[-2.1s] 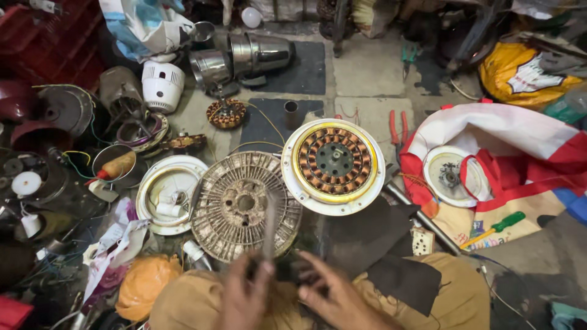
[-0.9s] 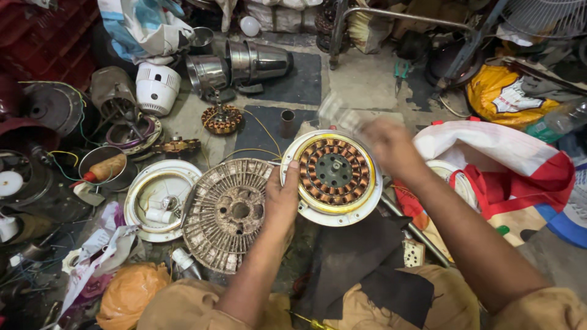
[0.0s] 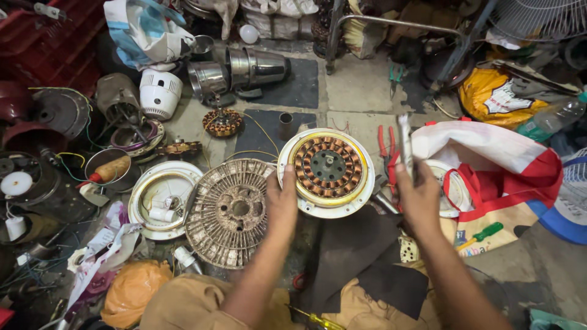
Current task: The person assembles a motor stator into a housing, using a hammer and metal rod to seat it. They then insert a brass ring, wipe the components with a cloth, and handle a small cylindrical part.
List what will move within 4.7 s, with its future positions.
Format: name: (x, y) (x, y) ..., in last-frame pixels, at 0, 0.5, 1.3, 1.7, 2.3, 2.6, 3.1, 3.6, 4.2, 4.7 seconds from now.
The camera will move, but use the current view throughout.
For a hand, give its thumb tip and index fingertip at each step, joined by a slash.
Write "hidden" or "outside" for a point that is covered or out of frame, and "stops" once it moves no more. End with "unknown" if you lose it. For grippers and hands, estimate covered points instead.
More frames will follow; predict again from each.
metal rod tool: (405, 151) (387, 179) (366, 194) (397, 179) (380, 156) (370, 162) (370, 162) (370, 158) (389, 168) (386, 165)
left hand: (291, 168)/(282, 163) (327, 187)/(313, 147) (307, 140)/(299, 127) (290, 156)/(269, 146) (289, 164)/(280, 164) (291, 166)/(282, 165) (291, 167)/(282, 167) (292, 167)/(282, 166) (329, 193)/(330, 143) (359, 174)/(320, 146)
right hand: (399, 166)/(400, 160) (370, 195)/(382, 182) (367, 208)/(378, 191) (388, 201)/(395, 183) (375, 180)/(388, 152) (382, 174)/(395, 150) (383, 178)/(395, 153) (383, 179)/(396, 154) (379, 177)/(380, 172) (370, 174)/(379, 165)

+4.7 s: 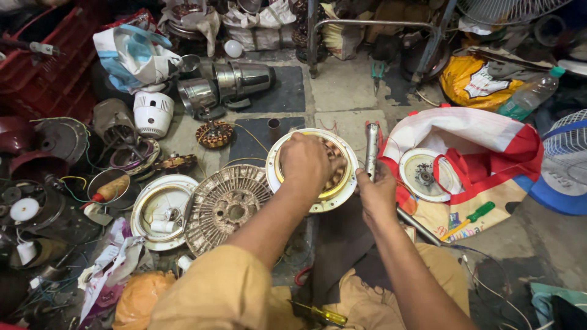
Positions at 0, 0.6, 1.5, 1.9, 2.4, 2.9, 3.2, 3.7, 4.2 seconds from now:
metal rod tool: (371, 156) (371, 156) (372, 156) (372, 156) (375, 147) (382, 171) (356, 229) (340, 234) (333, 231)
left hand: (345, 166)/(306, 144) (314, 188)/(320, 141) (332, 186)/(324, 133) (334, 170)/(315, 133) (343, 169)/(326, 142) (262, 170)/(254, 163) (165, 221)/(159, 212) (160, 211)/(156, 208) (184, 218)/(187, 217)
right hand: (357, 166)/(365, 157) (358, 168)/(365, 159) (358, 168)/(366, 159) (359, 165)/(366, 156) (363, 161)/(371, 152) (376, 173)/(368, 174) (349, 234)/(352, 230) (330, 243)/(340, 222) (324, 250)/(335, 221)

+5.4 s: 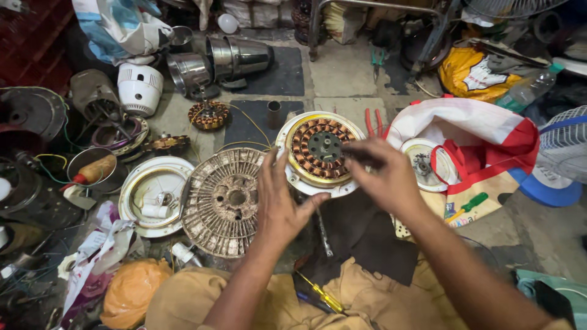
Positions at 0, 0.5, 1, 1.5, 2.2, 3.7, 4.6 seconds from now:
small dark piece of sandpaper: (360, 156) (341, 135) (340, 139) (332, 144) (330, 144) hidden hidden
left hand: (327, 196)/(287, 153) (327, 191)/(285, 147) (329, 192)/(285, 145) (329, 192)/(285, 148) (330, 192)/(285, 147) (272, 162)/(271, 158) (208, 203)/(196, 192)
right hand: (347, 167)/(345, 150) (338, 146)/(326, 133) (336, 151)/(324, 138) (338, 154)/(326, 141) (336, 152)/(328, 143) (330, 127)/(350, 119) (353, 243)/(353, 232)

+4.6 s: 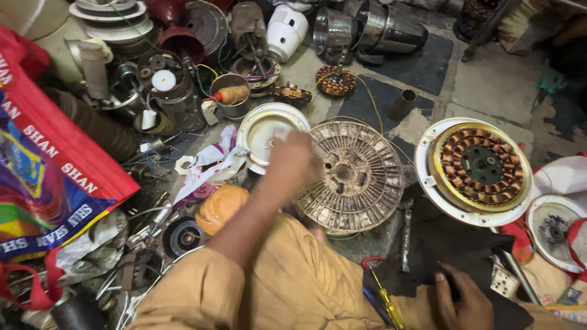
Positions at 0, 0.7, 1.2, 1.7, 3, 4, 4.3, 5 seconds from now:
left hand: (314, 167)/(307, 152) (283, 152)/(289, 142) (279, 148)/(281, 143) (277, 149)/(282, 147) (256, 110)/(254, 108) (288, 134)/(288, 129) (317, 189)/(321, 177) (311, 189)/(326, 174)
right hand: (438, 274)/(441, 263) (419, 268)/(423, 253) (414, 263)/(418, 249) (417, 264)/(418, 250) (411, 266)/(416, 251) (413, 270)/(415, 255) (416, 272)/(420, 259) (414, 270)/(417, 261)

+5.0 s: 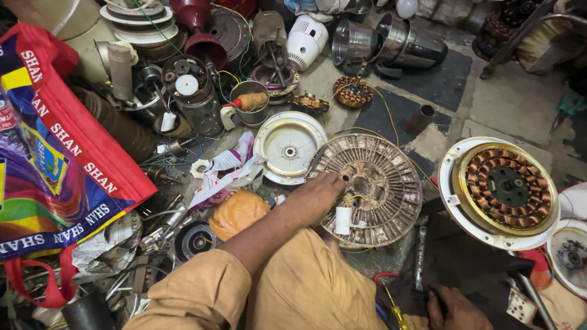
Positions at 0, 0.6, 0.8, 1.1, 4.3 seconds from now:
white round motor cover with greasy hub: (569, 258) (569, 258) hidden hidden (586, 271)
left hand: (326, 200)/(342, 185) (330, 193)/(342, 181) (308, 169)/(305, 164) (166, 167)/(159, 159) (312, 177)/(311, 166)
right hand: (428, 289)/(431, 280) (419, 283)/(424, 271) (426, 290)/(428, 278) (429, 290)/(434, 280) outside

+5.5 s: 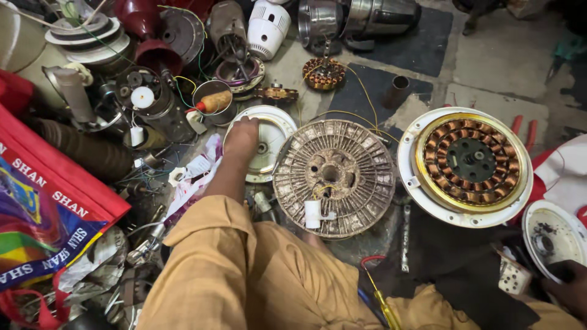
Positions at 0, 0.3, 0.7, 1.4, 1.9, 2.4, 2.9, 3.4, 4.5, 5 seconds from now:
white round motor cover with greasy hub: (556, 242) (560, 239) (563, 233) outside outside (544, 175) (449, 163) (360, 160) (319, 181) (345, 192)
small white cylindrical capacitor: (313, 215) (313, 215) (318, 207) (283, 171) (260, 147) stops
dark wiping cloth: (445, 252) (445, 252) (445, 252) (445, 252) (445, 252) (445, 252) (445, 252) (445, 252) (466, 292) (363, 257)
left hand: (257, 127)/(258, 115) (251, 137)/(257, 123) (330, 211)/(312, 193) (293, 109)/(261, 88) outside (468, 169)/(493, 150) (357, 165)/(383, 148) (333, 197)/(332, 159) (274, 182)/(277, 169) (308, 224)/(305, 202)
right hand: (518, 261)/(530, 250) (523, 253)/(544, 249) (531, 241)/(540, 230) outside outside (543, 294)/outside (406, 291)/(411, 266) (443, 254)/(456, 236) (490, 286)/(511, 279) (333, 216)/(368, 186)

